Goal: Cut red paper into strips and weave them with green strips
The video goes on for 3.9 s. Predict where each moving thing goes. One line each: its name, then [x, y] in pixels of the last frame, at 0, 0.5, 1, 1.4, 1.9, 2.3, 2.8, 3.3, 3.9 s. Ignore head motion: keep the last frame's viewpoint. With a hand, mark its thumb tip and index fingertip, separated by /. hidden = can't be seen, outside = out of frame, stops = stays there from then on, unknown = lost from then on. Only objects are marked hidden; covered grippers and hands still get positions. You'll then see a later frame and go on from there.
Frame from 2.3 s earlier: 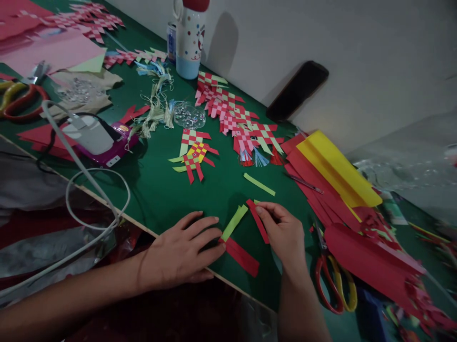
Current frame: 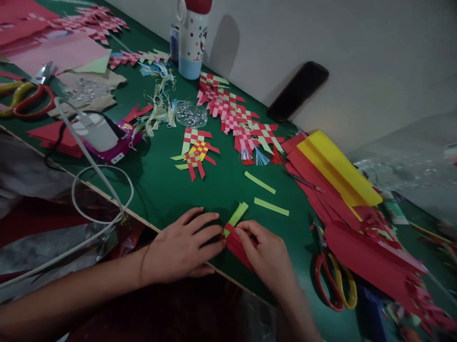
folded red paper strip: [241, 254] [240, 253] [239, 253] [241, 253] [233, 249] [230, 245] [229, 243] [233, 251] [238, 254]
right hand: [239, 228]/[236, 232] [239, 229]/[236, 233] [237, 230]/[236, 232] [248, 233]/[245, 228] [240, 243]/[231, 232] [237, 241]/[229, 226] [235, 240]/[228, 226] [234, 233]/[221, 231] [249, 231]/[225, 226]

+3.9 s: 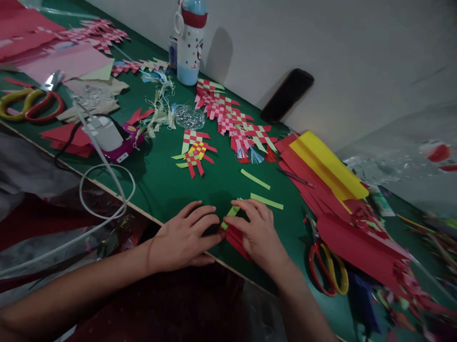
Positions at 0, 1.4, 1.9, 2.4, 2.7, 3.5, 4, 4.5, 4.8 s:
folded red paper strip: [237, 236] [242, 235] [242, 235] [233, 227] [233, 229] [234, 228] [233, 227] [233, 230] [238, 233]
folded red paper strip: [236, 244] [239, 243] [238, 243] [228, 234] [228, 235] [229, 234] [231, 237] [230, 238] [236, 241]
left hand: [216, 256]/[222, 236] [217, 260]/[229, 232] [213, 261]/[225, 237] [217, 245]/[226, 230] [219, 233]/[232, 228] [217, 238]/[224, 232] [216, 251]/[225, 234] stops
right hand: [246, 223]/[224, 220] [240, 260]/[234, 250] [242, 254]/[239, 239] [234, 233]/[232, 223] [235, 233]/[232, 223] [234, 233]/[231, 223] [237, 233]/[233, 221] [237, 224]/[226, 217] [246, 225]/[235, 214]

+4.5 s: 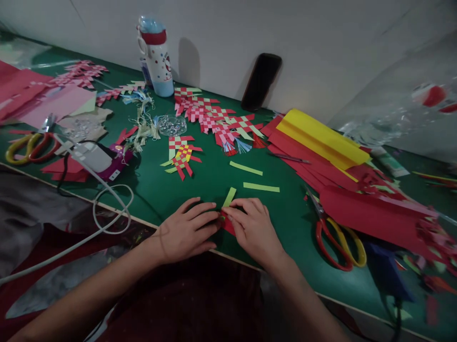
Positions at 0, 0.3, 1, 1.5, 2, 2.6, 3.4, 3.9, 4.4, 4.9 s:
folded red paper strip: [229, 221] [234, 223] [226, 234] [234, 255] [258, 233] [254, 233] [258, 233] [254, 230] [258, 228] [253, 227]
folded red paper strip: [228, 229] [233, 231] [225, 244] [232, 263] [251, 240] [244, 240] [253, 244] [249, 241] [253, 239] [250, 239]
folded light green paper strip: [228, 199] [229, 200] [227, 216] [232, 234] [241, 231] [228, 240] [233, 230] [230, 222] [228, 224] [230, 220]
left hand: [215, 243]/[220, 226] [216, 244]/[222, 227] [213, 262]/[221, 244] [206, 257]/[226, 236] [245, 237]/[249, 216] [241, 231]/[243, 234] [242, 236]/[244, 222] [239, 227]/[240, 217] [233, 226]/[235, 215] [243, 227]/[245, 224]
right hand: [232, 215]/[221, 210] [240, 214]/[229, 206] [229, 258]/[223, 239] [248, 264]/[233, 258] [254, 236]/[249, 229] [247, 236]/[241, 228] [242, 236]/[239, 241] [243, 234]/[237, 239] [248, 230]/[244, 241] [243, 231]/[236, 236]

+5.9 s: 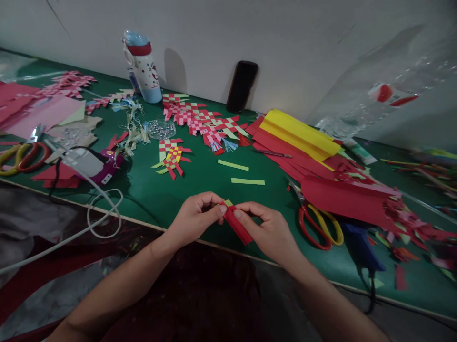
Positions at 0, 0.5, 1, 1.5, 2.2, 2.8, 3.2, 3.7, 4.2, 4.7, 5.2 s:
folded red paper strip: [241, 223] [240, 212] [232, 207] [232, 215] [231, 226] [224, 220] [225, 220] [231, 222] [232, 222] [231, 217] [230, 216]
folded red paper strip: [236, 229] [240, 226] [231, 213] [230, 222] [230, 235] [227, 236] [226, 235] [226, 231] stops
folded light green paper strip: [226, 204] [230, 201] [218, 191] [216, 196] [222, 200] [226, 200] [225, 202] stops
left hand: [230, 207]/[226, 211] [229, 206]/[230, 204] [216, 195]/[224, 202] [205, 200]/[221, 203] [209, 242]/[216, 226] [210, 243]/[215, 225] [211, 243]/[215, 225] [210, 242]/[215, 227] [210, 242]/[216, 227] [209, 241]/[216, 229] [209, 242]/[214, 230]
right hand: [235, 212]/[229, 211] [232, 212]/[227, 217] [241, 209]/[230, 206] [238, 226]/[232, 213] [240, 227]/[233, 216] [222, 219]/[217, 208] [227, 231]/[221, 226] [228, 232]/[222, 223] [228, 235]/[224, 226] [230, 233]/[225, 229] [234, 231]/[227, 229]

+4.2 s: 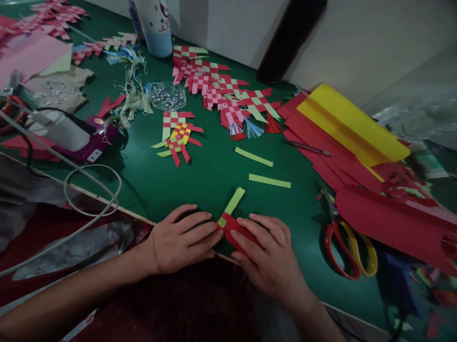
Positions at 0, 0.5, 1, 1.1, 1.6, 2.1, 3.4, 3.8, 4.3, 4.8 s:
folded red paper strip: [243, 231] [242, 225] [240, 224] [240, 223] [241, 223] [240, 224] [238, 227] [233, 224] [238, 226] [241, 230]
left hand: [213, 249]/[222, 234] [211, 248]/[222, 237] [211, 249]/[218, 237] [212, 249]/[219, 237] [216, 262]/[225, 237] [214, 254]/[225, 236] [214, 251]/[225, 235] stops
right hand: [236, 248]/[232, 234] [238, 245]/[233, 239] [244, 242]/[235, 239] [245, 243]/[236, 238] [247, 237]/[238, 228] [245, 234]/[238, 221] [241, 233]/[235, 225] [235, 229]/[228, 215] [242, 231]/[235, 217] [247, 242]/[242, 230]

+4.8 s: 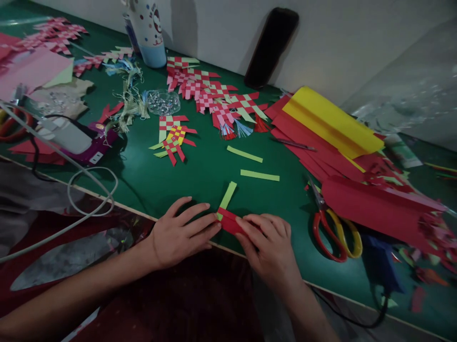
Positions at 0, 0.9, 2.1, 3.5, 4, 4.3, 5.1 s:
left hand: [211, 240]/[221, 226] [213, 242]/[221, 228] [213, 241]/[221, 228] [213, 241]/[221, 228] [212, 240]/[220, 226] [206, 238]/[215, 225] [206, 237]/[213, 222]
right hand: [241, 230]/[236, 220] [249, 228]/[243, 220] [254, 225]/[252, 225] [255, 224]/[251, 219] [237, 226]/[232, 225] stops

